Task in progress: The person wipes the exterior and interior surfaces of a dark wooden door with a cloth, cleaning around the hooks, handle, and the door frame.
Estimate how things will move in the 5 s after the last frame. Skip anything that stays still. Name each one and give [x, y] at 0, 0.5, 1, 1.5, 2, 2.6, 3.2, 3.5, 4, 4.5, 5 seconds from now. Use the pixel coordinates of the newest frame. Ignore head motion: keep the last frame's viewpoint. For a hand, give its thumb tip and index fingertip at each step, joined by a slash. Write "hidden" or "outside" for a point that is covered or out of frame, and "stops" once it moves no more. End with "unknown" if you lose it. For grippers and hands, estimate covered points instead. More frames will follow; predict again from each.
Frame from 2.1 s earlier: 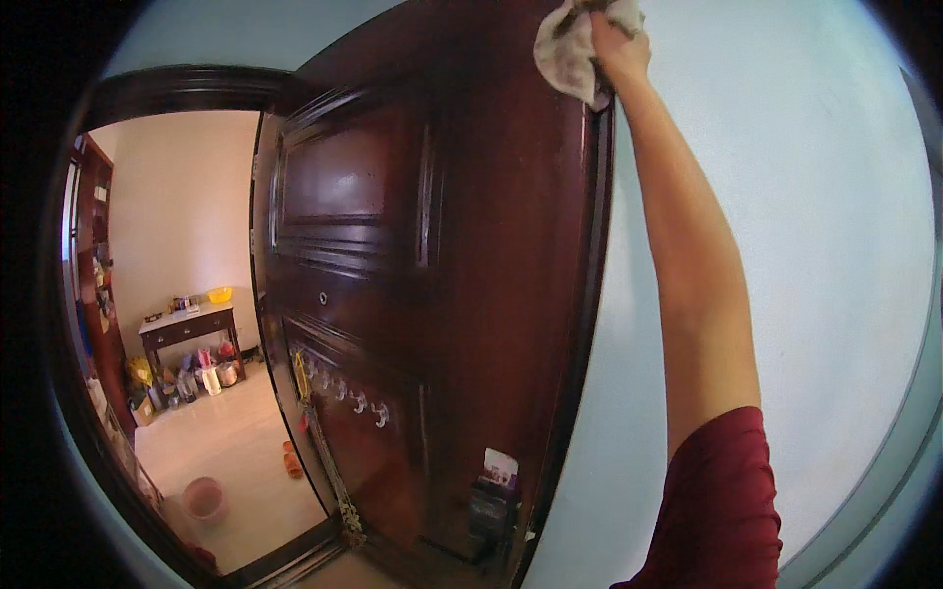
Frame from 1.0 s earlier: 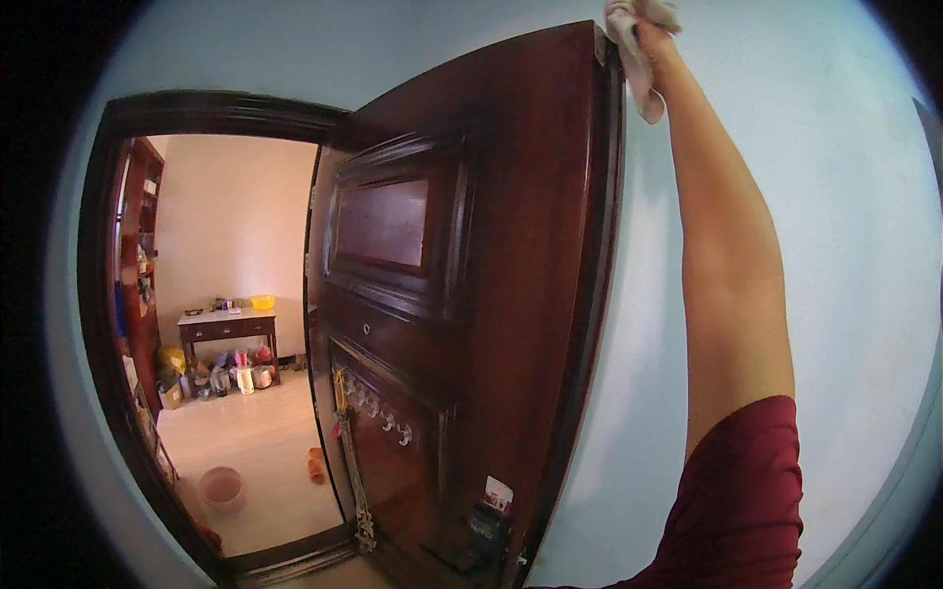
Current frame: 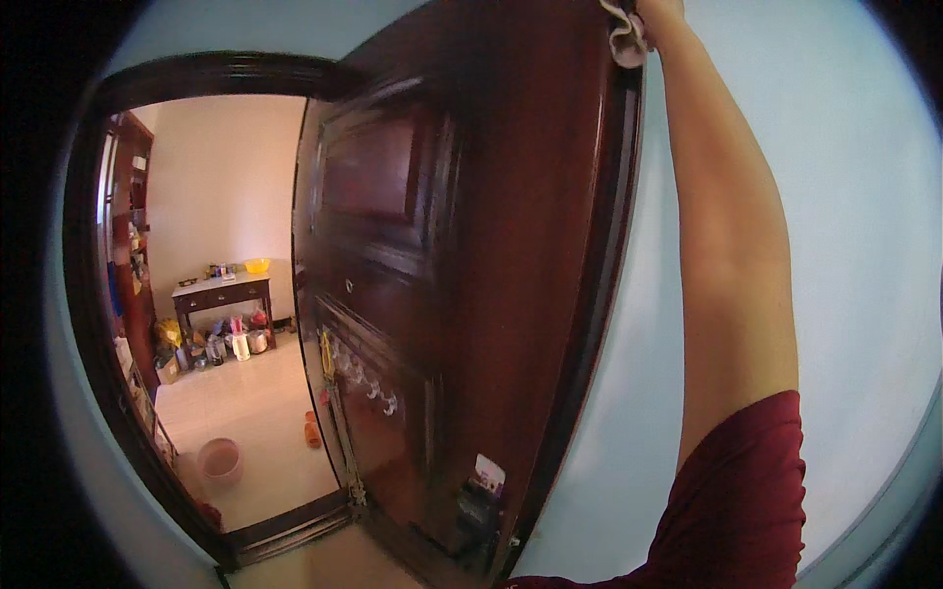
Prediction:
off-white cleaning cloth: [626, 32] [600, 348] [530, 527] [575, 376] [580, 394] [532, 520] outside outside outside outside outside
left hand: outside outside outside outside outside outside outside outside outside outside outside/[418, 574]
right hand: outside [585, 335]/[601, 314] [529, 519]/[533, 510] [569, 345]/[592, 321] [612, 279]/[630, 268] [534, 524]/[529, 519] [601, 575]/[588, 565] outside outside outside outside/[535, 586]

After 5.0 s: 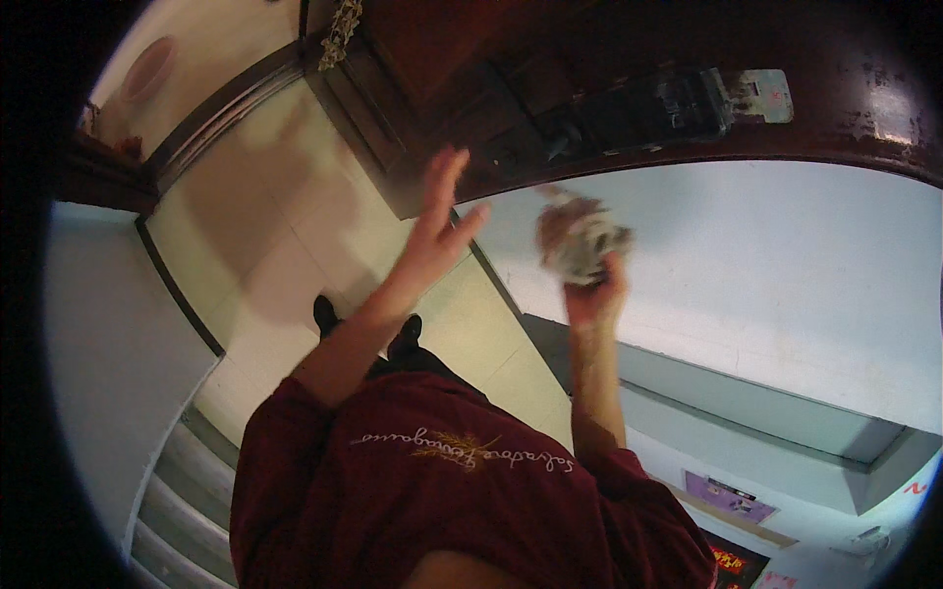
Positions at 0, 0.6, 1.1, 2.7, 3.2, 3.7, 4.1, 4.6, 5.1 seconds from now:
off-white cleaning cloth: [582, 239] [593, 195] [560, 155] [554, 101] [692, 16] outside outside hidden outside
left hand: [484, 212]/[463, 158] [522, 110]/[546, 99] [485, 96]/[506, 49] [319, 325]/[325, 323] [330, 322]/[338, 323] [348, 336]/[354, 336] [339, 318]/[346, 317] [342, 352]/[345, 352] [342, 332]/[348, 333]
right hand: [608, 251]/[600, 225] [564, 177]/[603, 186] [553, 167]/[561, 153] [569, 114]/[549, 98] [736, 22]/outside outside unknown

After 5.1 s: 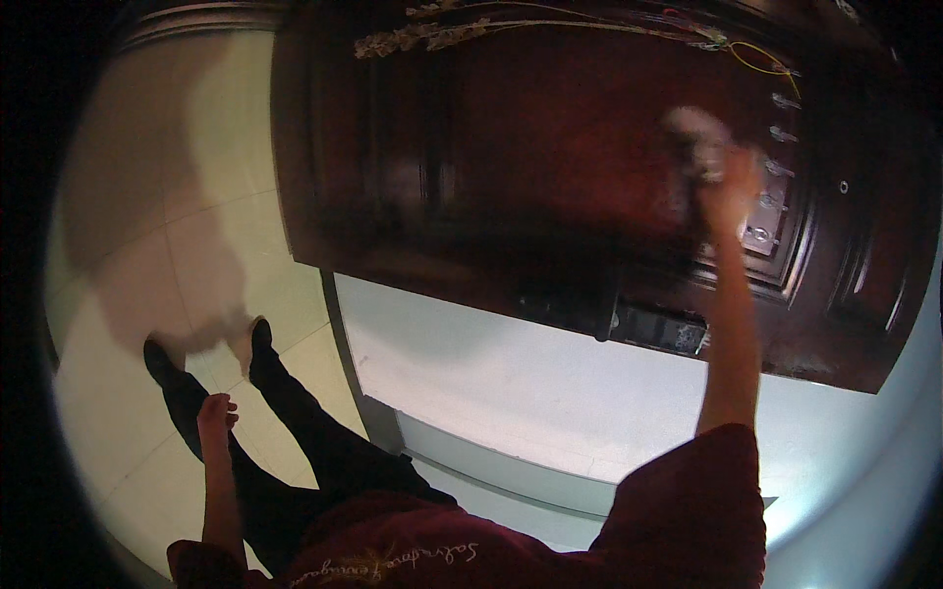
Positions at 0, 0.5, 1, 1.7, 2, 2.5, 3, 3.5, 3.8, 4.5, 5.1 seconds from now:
off-white cleaning cloth: [698, 144] [466, 122] [630, 44] [678, 182] [469, 204] [507, 281] [435, 298] [431, 259] [391, 252] [589, 313] [626, 311]
left hand: [222, 396]/[226, 397] [233, 380]/[238, 378] [261, 373]/[266, 375] [259, 368]/[265, 370] [267, 382]/[272, 383] [281, 394]/[286, 392] [295, 401]/[300, 399] [298, 402]/[303, 401] [293, 391]/[296, 388] [245, 362]/[255, 355] [236, 370]/[246, 360]
right hand: [709, 175]/[719, 147] [475, 138]/[468, 121] [602, 55]/[618, 35] [673, 212]/[664, 180] [480, 226]/[462, 221] [520, 296]/[507, 280] [436, 314]/[423, 307] [431, 279]/[422, 264] [387, 266]/[382, 256] [574, 333]/[581, 319] [622, 323]/[629, 310]

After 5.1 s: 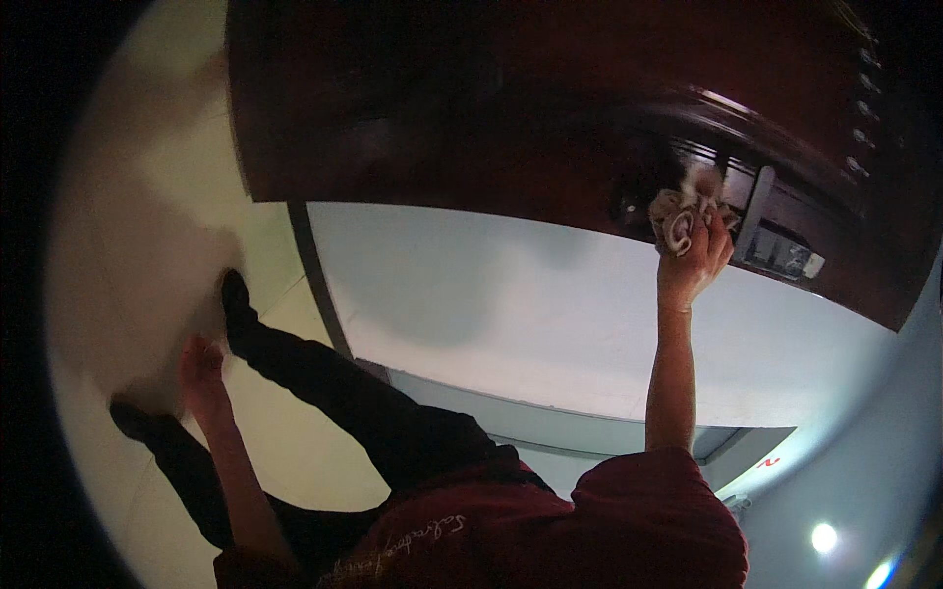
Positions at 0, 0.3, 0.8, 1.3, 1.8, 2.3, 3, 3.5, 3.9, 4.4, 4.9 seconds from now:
off-white cleaning cloth: [687, 214] [622, 218] [570, 206] [328, 175] [430, 199] [283, 191] [346, 162] [277, 184] [265, 56] [279, 189] [332, 226]
left hand: [183, 356]/[193, 339] [187, 360]/[197, 343] [201, 366]/[211, 352] [232, 413]/[241, 400] [229, 404]/[238, 389] [245, 449]/[259, 434] [251, 422]/[263, 408] [252, 447]/[262, 436] [253, 441]/[263, 427] [260, 460]/[274, 451] [252, 461]/[263, 449]
right hand: [680, 228]/[693, 212] [621, 236]/[627, 217] [566, 225]/[559, 202] [340, 191]/[319, 187] [413, 224]/[402, 216] [277, 209]/[269, 206] [347, 184]/[330, 167] [274, 205]/[268, 199] [253, 82]/[249, 69] [278, 207]/[271, 203] [343, 241]/[325, 230]

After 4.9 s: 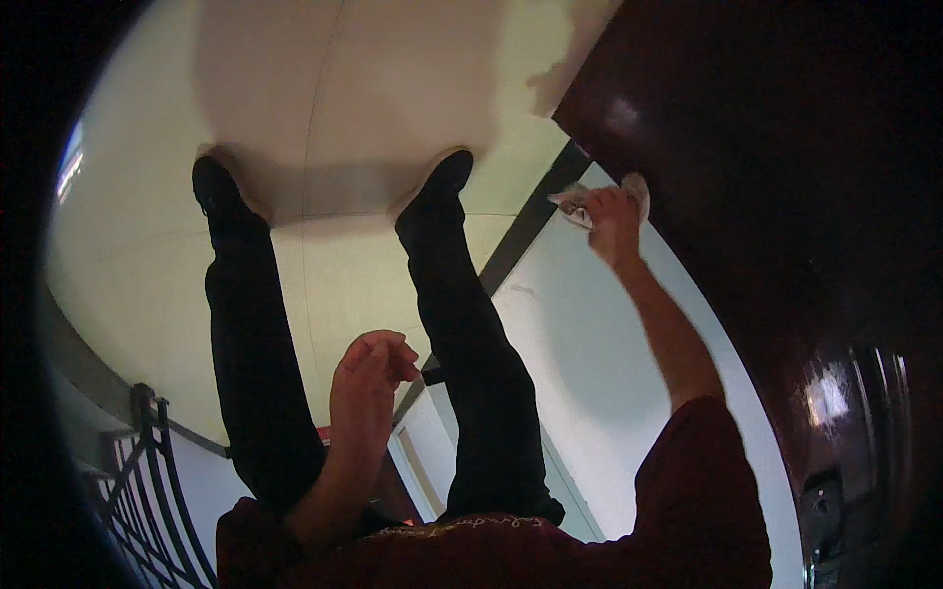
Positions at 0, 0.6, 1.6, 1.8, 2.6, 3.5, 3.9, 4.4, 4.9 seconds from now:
off-white cleaning cloth: [597, 202] [539, 129] [658, 253] [678, 292] [720, 324] [677, 399] [630, 358] [639, 369] [721, 302]
left hand: [378, 341]/[400, 340] [368, 286]/[380, 287] [340, 307]/[350, 303] [350, 293]/[362, 288] [779, 334]/[791, 314] [763, 357]/[795, 353] [659, 364]/[661, 339] [697, 411]/[682, 384] [794, 332]/[811, 311]
right hand: [594, 222]/[589, 199] [568, 134]/[559, 116] [690, 280]/[685, 251] [702, 319]/[707, 293] [724, 341]/[740, 319] [674, 407]/[701, 392] [622, 352]/[660, 345] [655, 363]/[655, 356] [718, 297]/[728, 300]

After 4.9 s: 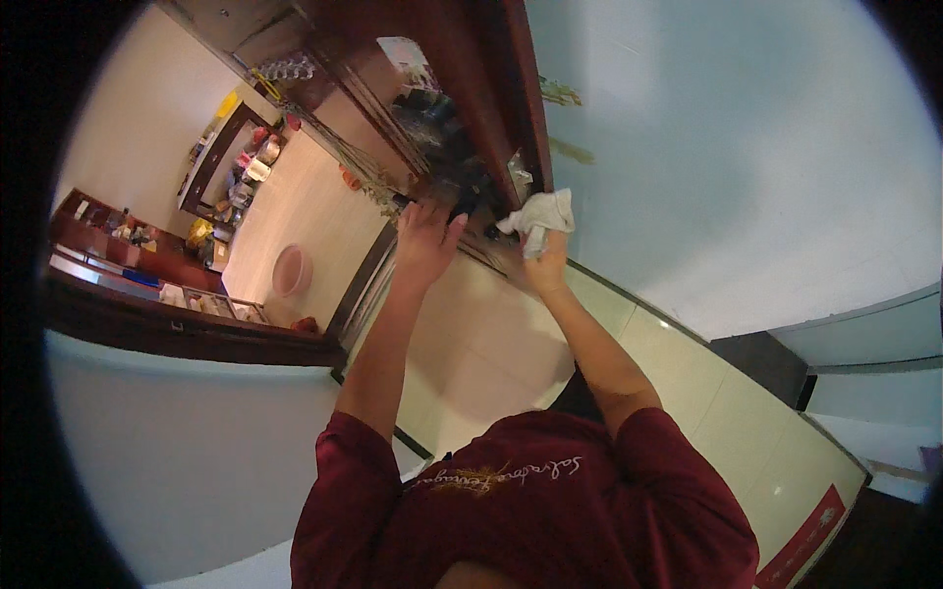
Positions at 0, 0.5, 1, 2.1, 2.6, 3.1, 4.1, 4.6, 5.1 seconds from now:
off-white cleaning cloth: [541, 219] [539, 253] [147, 308] [78, 358] [159, 352] [121, 282] [224, 320] hidden [101, 300]
dark wooden door: [405, 118] [356, 165] [310, 249] [160, 310] [132, 269] [160, 272] [188, 203] [153, 164] [153, 143]
left hand: [460, 219]/[450, 207] [428, 257]/[418, 242] [366, 316]/[357, 299] [196, 390]/[209, 360] [169, 343]/[176, 316] [153, 322]/[171, 294] [172, 301]/[195, 276] [186, 312]/[194, 289] [189, 327]/[193, 310]
right hand: [526, 234]/[537, 213] [523, 287]/[545, 248] [163, 317]/[112, 280] unknown

